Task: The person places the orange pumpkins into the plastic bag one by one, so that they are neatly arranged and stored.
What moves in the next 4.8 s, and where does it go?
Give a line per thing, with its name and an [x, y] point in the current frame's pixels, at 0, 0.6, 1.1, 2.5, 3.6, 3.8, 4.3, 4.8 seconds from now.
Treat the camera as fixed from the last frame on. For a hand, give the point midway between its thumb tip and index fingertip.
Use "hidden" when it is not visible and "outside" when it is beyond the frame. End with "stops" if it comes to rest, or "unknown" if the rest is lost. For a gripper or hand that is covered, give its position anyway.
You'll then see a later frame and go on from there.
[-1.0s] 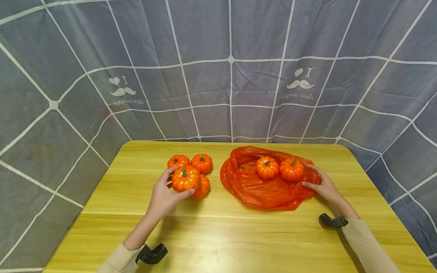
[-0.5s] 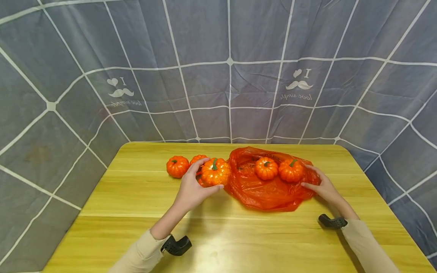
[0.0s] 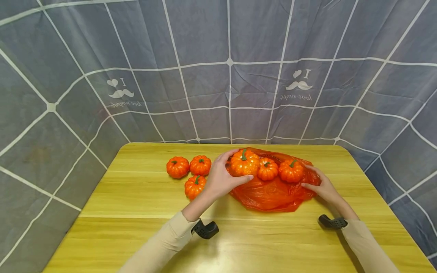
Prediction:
small orange pumpkin: [244, 163] [255, 157] [247, 158] [243, 165] stops
left hand: [243, 162] [254, 157] [247, 157] [241, 166] [245, 164] [244, 163] [246, 161] [237, 158]

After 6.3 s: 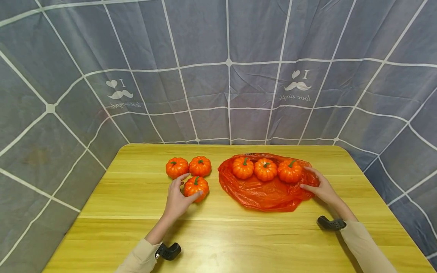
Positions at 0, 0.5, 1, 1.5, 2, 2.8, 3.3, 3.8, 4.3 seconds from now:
small orange pumpkin: [197, 189] [196, 188] [196, 188] [197, 188] [205, 187] [238, 180] [265, 175] [283, 178] [289, 183]
left hand: [193, 184] [193, 187] [192, 188] [193, 188] [202, 187] [235, 179] [262, 174] [281, 177] [287, 182]

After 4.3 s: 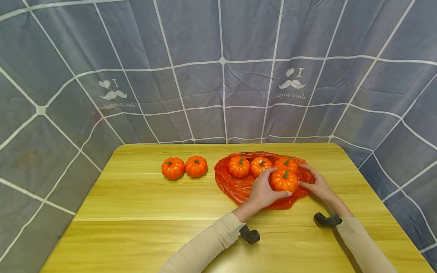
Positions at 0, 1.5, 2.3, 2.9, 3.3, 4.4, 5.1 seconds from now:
left hand: [282, 180] [280, 185] [278, 185] [260, 175] [233, 160] [171, 152] [161, 160]

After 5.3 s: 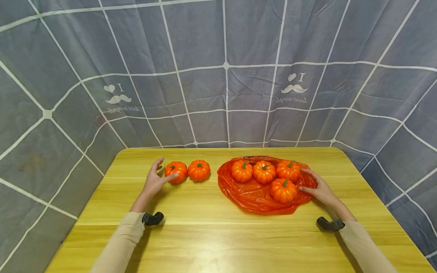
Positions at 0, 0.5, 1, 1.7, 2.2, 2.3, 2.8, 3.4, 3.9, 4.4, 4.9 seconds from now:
small orange pumpkin: [176, 172] [176, 172] [176, 172] [176, 173] [188, 167] [192, 166] [211, 163] [235, 170] [251, 176] [259, 185] [259, 189]
left hand: [166, 166] [171, 170] [171, 171] [171, 172] [184, 166] [188, 165] [207, 162] [232, 167] [249, 174] [257, 183] [257, 187]

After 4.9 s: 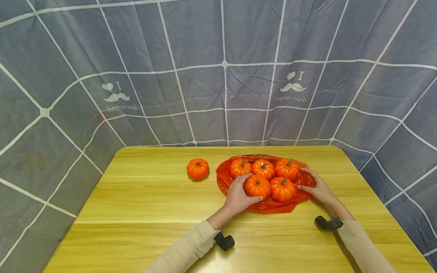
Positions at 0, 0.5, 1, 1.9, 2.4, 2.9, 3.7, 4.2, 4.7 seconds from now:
small orange pumpkin: [197, 169] [197, 169] [197, 169] [197, 169] [197, 169] [197, 168] [197, 168] [200, 167] [215, 167]
left hand: [255, 186] [254, 189] [255, 190] [231, 179] [194, 163] [194, 165] [195, 167] [199, 166] [215, 166]

